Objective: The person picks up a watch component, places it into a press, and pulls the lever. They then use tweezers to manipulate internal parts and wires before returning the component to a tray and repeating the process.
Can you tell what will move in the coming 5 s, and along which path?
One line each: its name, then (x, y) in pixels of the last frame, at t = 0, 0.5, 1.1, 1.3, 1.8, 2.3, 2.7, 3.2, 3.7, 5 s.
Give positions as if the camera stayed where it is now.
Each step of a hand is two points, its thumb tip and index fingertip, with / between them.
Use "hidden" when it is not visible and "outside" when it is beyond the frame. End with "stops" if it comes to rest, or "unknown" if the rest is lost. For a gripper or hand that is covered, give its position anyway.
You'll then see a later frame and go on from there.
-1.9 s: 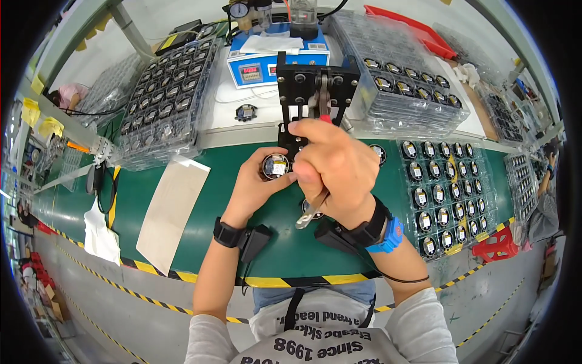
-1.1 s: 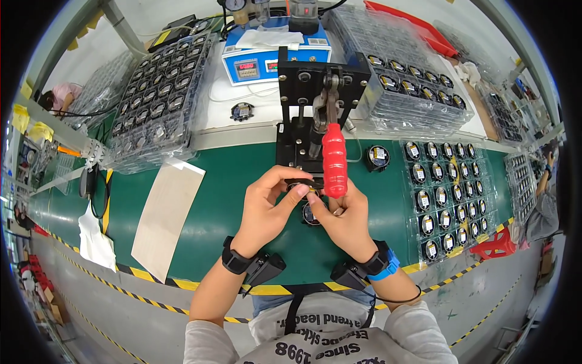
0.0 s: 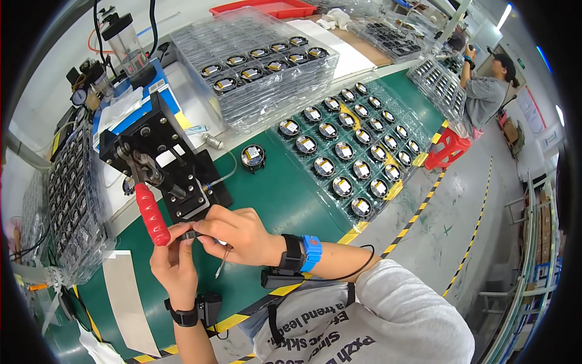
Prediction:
round black watch component: (190, 235) (394, 134) hidden hidden hidden hidden hidden hidden hidden hidden
round black watch component: hidden hidden hidden hidden hidden (46, 316) (46, 316) (64, 309) (72, 301) (77, 278)
metal tweezers: (224, 258) (408, 146) (365, 195) (347, 213) (301, 254) (283, 248) (300, 247) (294, 250) (299, 249) (294, 254)
clear plastic component tray: (71, 205) (71, 205) (71, 205) (71, 205) (67, 206) (68, 228) (70, 247) stops
left hand: (187, 236)/(182, 225) (140, 242)/(147, 230) (166, 222)/(173, 215) (157, 223)/(155, 216) (100, 257)/(89, 246) (116, 273)/(104, 273) (84, 294)/(73, 287) (87, 295)/(75, 283) (97, 286)/(85, 274) (96, 275)/(83, 259)
right hand: (204, 235)/(195, 225) (404, 146)/(412, 136) (435, 138)/(438, 133) (428, 135)/(427, 125) (292, 237)/(280, 234) (275, 238)/(269, 235) (290, 234)/(285, 232) (286, 235)/(282, 233) stops

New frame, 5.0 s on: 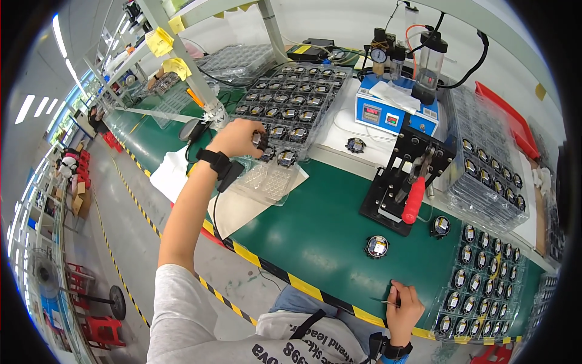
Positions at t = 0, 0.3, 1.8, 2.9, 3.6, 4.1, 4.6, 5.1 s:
round black watch component: (259, 140) (270, 151) (289, 152) (321, 221) (326, 220) (336, 184) (334, 167) (359, 214)
stack of black watch components: (266, 152) (270, 156) (287, 156) (323, 227) (329, 226) (340, 190) (346, 186) (346, 186)
metal tweezers: (387, 302) hidden (388, 302) (385, 304) (417, 233) (413, 232) (403, 234) (407, 228)
left hand: (258, 153)/(260, 134) (267, 167)/(270, 148) (288, 167)/(289, 146) (292, 186)/(292, 158) (326, 239)/(342, 205) (341, 204)/(344, 173) (347, 182)/(346, 159) (367, 210)/(371, 194)

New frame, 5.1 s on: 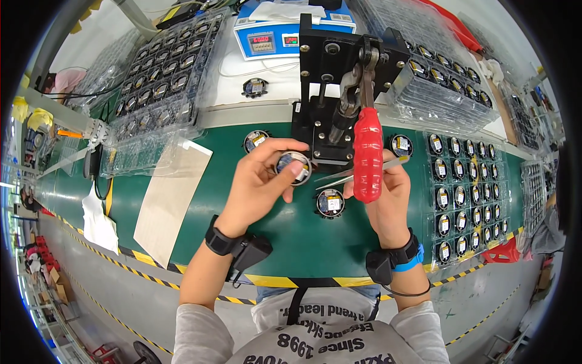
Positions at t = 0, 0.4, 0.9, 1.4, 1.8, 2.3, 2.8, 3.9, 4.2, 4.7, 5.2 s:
round black watch component: (293, 168) (312, 178) (318, 180) (330, 181) (329, 179) (321, 184) (316, 191) (319, 195) (321, 194) (320, 193) (316, 190)
metal tweezers: (362, 173) (345, 189) (347, 195) (359, 178) (361, 175) (374, 176) (354, 186) (362, 188) (363, 191) (359, 197) (367, 189)
left hand: (298, 167)/(296, 143) (313, 188)/(313, 159) (317, 190)/(316, 159) (318, 186)/(326, 156) (321, 187)/(327, 156) (312, 181)/(320, 159) (315, 197)/(329, 165) (319, 203)/(331, 171) (318, 203)/(330, 172) (319, 201)/(330, 171) (315, 197)/(324, 163)
right hand: (366, 167)/(358, 163) (344, 191)/(353, 182) (341, 194)/(344, 184) (363, 166)/(372, 176) (367, 167)/(366, 160) (383, 169)/(385, 170) (351, 194)/(357, 177) (347, 191)/(346, 180) (345, 190)/(344, 182) (340, 194)/(342, 184) (347, 186)/(352, 182)

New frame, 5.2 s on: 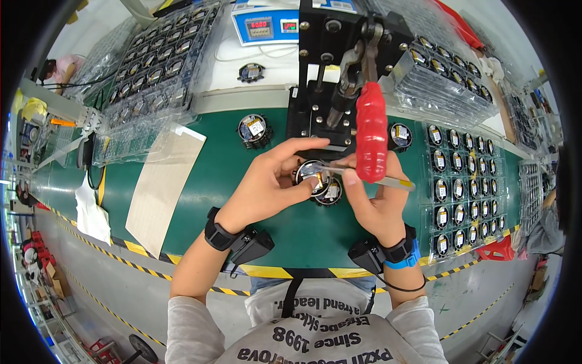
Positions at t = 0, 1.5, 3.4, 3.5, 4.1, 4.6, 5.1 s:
round black watch component: (312, 178) (308, 169) (306, 156) (293, 168) (309, 166) (313, 166) (305, 167)
metal tweezers: (366, 177) hidden outside (355, 237) (373, 241) (342, 190) (347, 191)
red-handled press lever: (371, 133) (455, 94) hidden (396, 125) (371, 127) (356, 142) (356, 142)
left hand: (312, 185)/(321, 150) (313, 191)/(305, 154) (318, 173)/(307, 145) (314, 179)/(309, 151) (309, 166)/(316, 153) (309, 170)/(314, 156) (307, 171)/(308, 156)
right hand: (345, 173)/(350, 170) (397, 13)/(435, 69) unknown

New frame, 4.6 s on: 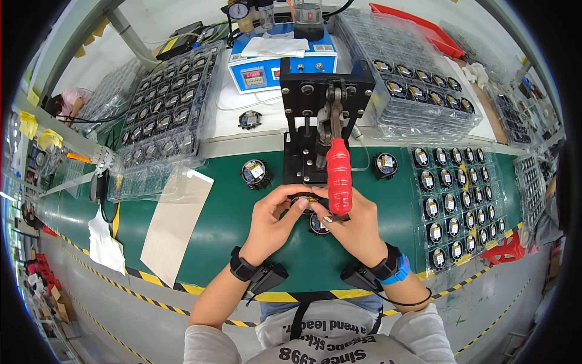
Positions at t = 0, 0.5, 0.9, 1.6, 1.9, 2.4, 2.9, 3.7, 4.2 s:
round black watch component: (308, 199) (301, 201) (295, 205) (305, 208) (308, 209) (447, 197) (502, 208) hidden hidden
round black watch component: hidden hidden hidden hidden hidden hidden hidden (255, 170) (276, 178)
metal tweezers: (335, 218) (340, 218) (326, 226) (322, 216) (317, 230) (452, 204) hidden hidden (350, 208)
left hand: (305, 203)/(308, 191) (303, 205)/(303, 191) (301, 208)/(301, 194) (299, 206)/(301, 188) (299, 209)/(300, 195) (270, 194)/(265, 177) (244, 178)/(240, 166) (264, 185)/(244, 162) (287, 197)/(270, 159)
right hand: (314, 209)/(319, 188) (312, 213)/(316, 194) (312, 218)/(316, 204) (312, 214)/(318, 197) (313, 214)/(320, 204) (449, 200)/(454, 185) (505, 205)/(509, 207) (348, 211)/(349, 207) (341, 216)/(350, 205)

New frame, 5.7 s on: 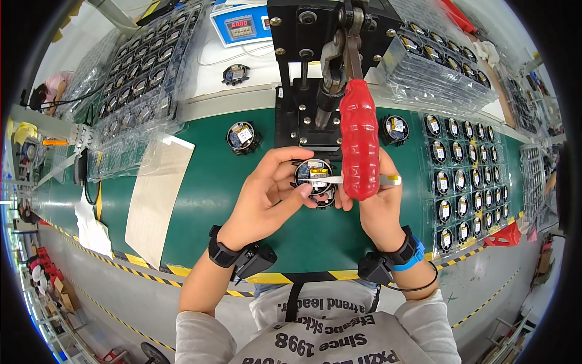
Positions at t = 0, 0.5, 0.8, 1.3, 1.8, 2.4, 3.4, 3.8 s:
round black watch component: (314, 177) (316, 178) (310, 188) (302, 193) (306, 197) (309, 200) (310, 201) (310, 179)
metal tweezers: (349, 180) (350, 179) (360, 173) (351, 182) (351, 190) (352, 184) (352, 191) (381, 166)
left hand: (309, 189)/(309, 151) (308, 187)/(309, 153) (303, 183)/(311, 160) (308, 194)/(314, 165) (312, 199)/(318, 169) (314, 205)/(320, 173) (316, 206)/(322, 173) (315, 200)/(314, 157)
right hand: (347, 168)/(361, 178) (350, 167)/(362, 177) (363, 164)/(371, 169) (338, 190)/(341, 175) (335, 197)/(338, 185) (336, 192)/(340, 180) (336, 196)/(341, 184) (361, 171)/(371, 156)

